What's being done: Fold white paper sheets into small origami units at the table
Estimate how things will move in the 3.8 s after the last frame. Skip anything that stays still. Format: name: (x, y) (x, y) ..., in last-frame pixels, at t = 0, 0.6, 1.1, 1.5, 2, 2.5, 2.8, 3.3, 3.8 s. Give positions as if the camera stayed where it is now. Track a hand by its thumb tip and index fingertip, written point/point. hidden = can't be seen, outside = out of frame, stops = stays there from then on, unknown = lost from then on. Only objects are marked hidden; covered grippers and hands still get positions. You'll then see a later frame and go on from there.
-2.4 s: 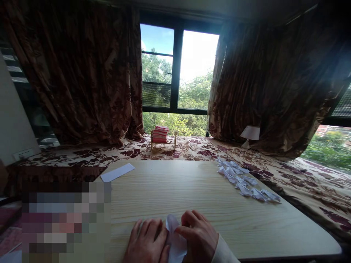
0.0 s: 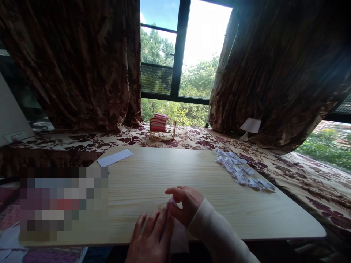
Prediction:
partly folded white origami paper: (176, 229) (175, 230) (175, 233) (172, 231) stops
left hand: (176, 244)/(175, 217) (170, 236)/(172, 216) (164, 240)/(172, 215) (164, 254)/(168, 219) (162, 219)/(169, 210) (162, 243)/(170, 222) (162, 241)/(171, 220) (161, 241)/(168, 218) (161, 241)/(169, 216)
right hand: (172, 204)/(166, 194) (167, 197)/(165, 203) (171, 206)/(174, 212) (172, 207)/(174, 214) (170, 207)/(173, 211) (170, 207)/(173, 212) (174, 206)/(175, 219) (180, 217)/(164, 216) (180, 216)/(165, 217)

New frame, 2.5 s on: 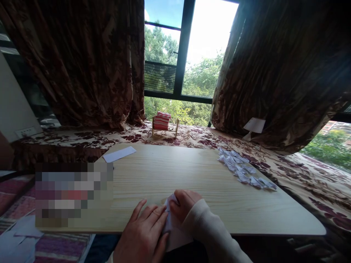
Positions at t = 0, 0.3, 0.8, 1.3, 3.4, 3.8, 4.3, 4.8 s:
left hand: (166, 233)/(173, 214) (166, 231)/(174, 213) (165, 232)/(171, 211) (164, 232)/(172, 209) (169, 225)/(171, 211) (171, 228)/(173, 210) (171, 232)/(173, 211) (171, 234)/(171, 211)
right hand: (173, 202)/(176, 206) (177, 200)/(178, 213) (182, 211)/(167, 210) (183, 210)/(168, 210) (185, 202)/(170, 197) (176, 209)/(167, 204) (176, 208)/(169, 208) (173, 207)/(164, 206)

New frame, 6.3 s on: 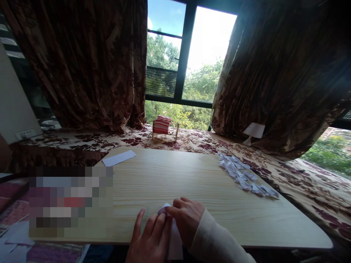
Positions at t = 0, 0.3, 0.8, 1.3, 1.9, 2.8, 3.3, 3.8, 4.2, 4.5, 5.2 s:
partly folded white origami paper: (174, 232) (174, 232) (174, 231) (174, 231) (175, 233) (173, 233) (173, 230) (166, 230) (167, 230) stops
left hand: (176, 247)/(173, 219) (176, 246)/(172, 219) (176, 247)/(173, 219) (173, 239)/(176, 220) (177, 251)/(177, 224) (174, 249)/(175, 227) (173, 241)/(175, 221) (154, 247)/(161, 222) (158, 246)/(161, 219) (160, 209)/(170, 199) (165, 213)/(171, 210)
right hand: (174, 220)/(167, 216) (174, 219)/(168, 219) (176, 220)/(171, 222) (176, 222)/(172, 221) (175, 220)/(174, 220) (173, 220)/(168, 217) (170, 219)/(168, 216) (173, 220)/(166, 212) (176, 221)/(168, 212) (175, 220)/(167, 211) (176, 220)/(170, 213)

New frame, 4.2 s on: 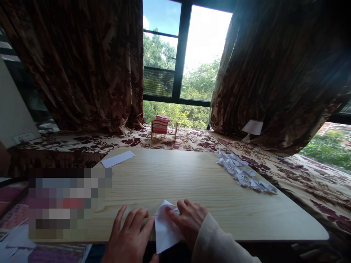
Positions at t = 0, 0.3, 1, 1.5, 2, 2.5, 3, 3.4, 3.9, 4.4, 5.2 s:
left hand: (157, 243)/(159, 216) (158, 207)/(168, 197) (164, 211)/(170, 208) (163, 212)/(170, 207) (163, 214)/(170, 207) (164, 213)/(170, 207) (164, 214)/(170, 206) (162, 217)/(170, 207) (162, 214)/(170, 205) (156, 221)/(165, 213) (163, 205)/(169, 205)
right hand: (174, 218)/(167, 210) (174, 217)/(166, 209) (175, 218)/(169, 211) (176, 218)/(168, 210) (185, 216)/(173, 207) (180, 214)/(171, 209) (180, 216)/(174, 210) (176, 215)/(170, 206) (175, 212)/(170, 206) (179, 217)/(170, 208) (196, 207)/(182, 200)

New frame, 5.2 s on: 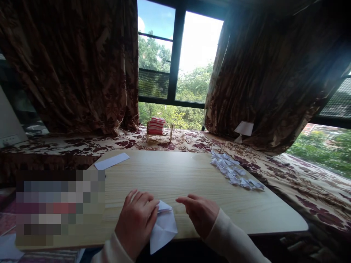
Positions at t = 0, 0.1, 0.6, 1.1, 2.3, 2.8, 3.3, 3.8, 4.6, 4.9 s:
partly folded white origami paper: (163, 226) (164, 228) (161, 235) (166, 222) (158, 197) (160, 208) (161, 211) (160, 214) (161, 217) (162, 217)
left hand: (156, 207)/(162, 206) (161, 199)/(167, 199) (154, 210)/(157, 210) (147, 219)/(150, 221) (150, 206)/(149, 215) (161, 242)/(166, 220) (157, 248)/(165, 216) (150, 249)/(165, 214) (147, 246)/(166, 216) (149, 244)/(166, 216)
right hand: (189, 208)/(176, 201) (185, 216)/(169, 209) (179, 221)/(169, 215) unknown

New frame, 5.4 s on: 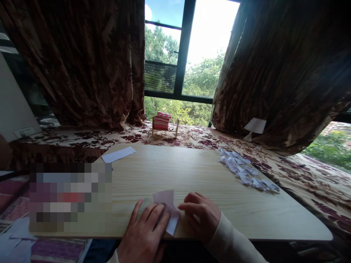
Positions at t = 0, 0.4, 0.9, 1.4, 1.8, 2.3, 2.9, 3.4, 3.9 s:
partly folded white origami paper: (167, 210) (166, 211) (169, 215) (168, 216) (169, 219) (171, 221) (172, 225) (172, 226) (168, 228)
left hand: (163, 235)/(173, 213) (151, 214)/(152, 202) (162, 212)/(161, 216) (166, 229)/(168, 216) (166, 230)/(170, 215) (166, 231)/(171, 216) (164, 234)/(170, 216) (160, 239)/(171, 222) (160, 260)/(169, 238)
right hand: (183, 213)/(177, 211) (176, 205)/(178, 211) (174, 210)/(176, 215) (176, 210)/(176, 217) (177, 214)/(177, 225) (178, 220)/(177, 227) (179, 224)/(174, 225) (176, 216)/(176, 221) (175, 228)/(174, 228)

